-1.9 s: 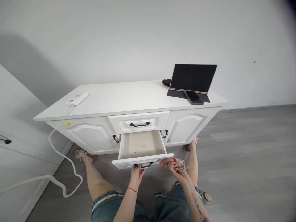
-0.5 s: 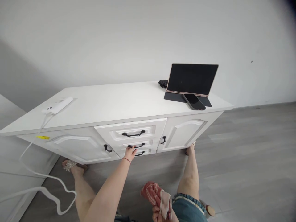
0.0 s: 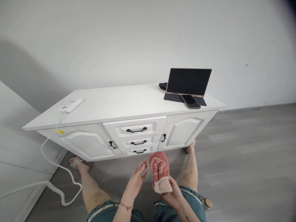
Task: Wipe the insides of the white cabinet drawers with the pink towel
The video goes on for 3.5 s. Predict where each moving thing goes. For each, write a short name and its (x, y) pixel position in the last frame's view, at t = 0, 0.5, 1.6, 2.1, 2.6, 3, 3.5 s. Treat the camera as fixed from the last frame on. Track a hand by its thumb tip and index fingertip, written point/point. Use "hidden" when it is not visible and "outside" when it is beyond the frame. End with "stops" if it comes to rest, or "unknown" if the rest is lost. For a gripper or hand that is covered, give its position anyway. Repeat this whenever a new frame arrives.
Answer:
pink towel: (160, 171) (151, 187) (143, 199) (149, 194) (166, 193) (170, 185) hidden
white drawer with black handle: (136, 128) (136, 128) (136, 128) (136, 128) (137, 128) (137, 133) (137, 149)
left hand: (144, 163)/(145, 160) (139, 184)/(141, 180) (133, 186)/(131, 176) (141, 175)/(136, 170) (135, 129)/(134, 131) (136, 136)/(134, 139) (136, 157)/(135, 159)

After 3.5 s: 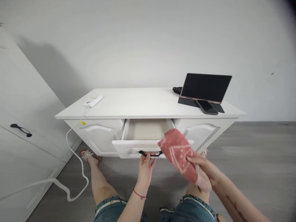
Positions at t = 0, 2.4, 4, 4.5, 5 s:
pink towel: hidden (147, 142) (158, 128) (161, 145) (161, 147)
white drawer with black handle: (150, 147) (150, 160) stops
left hand: (150, 153)/(148, 156) (149, 165)/(149, 167) (149, 165)/(149, 165) (150, 165)/(150, 167) (151, 166)/(149, 168)

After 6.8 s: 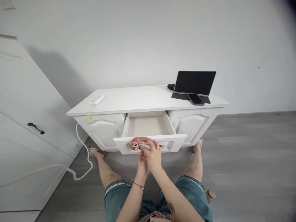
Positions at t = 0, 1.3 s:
pink towel: (140, 144) (130, 152)
left hand: (151, 149)/(148, 146) (125, 164)/(124, 167)
right hand: (143, 151)/(139, 146) (133, 149)/(132, 149)

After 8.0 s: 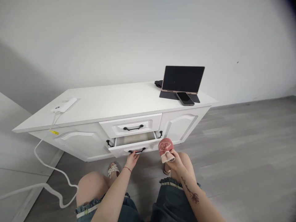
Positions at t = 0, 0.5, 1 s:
white drawer with black handle: (136, 147) (137, 160) (135, 167)
left hand: (135, 150)/(134, 151) (137, 163)/(134, 165) (138, 171)/(135, 173)

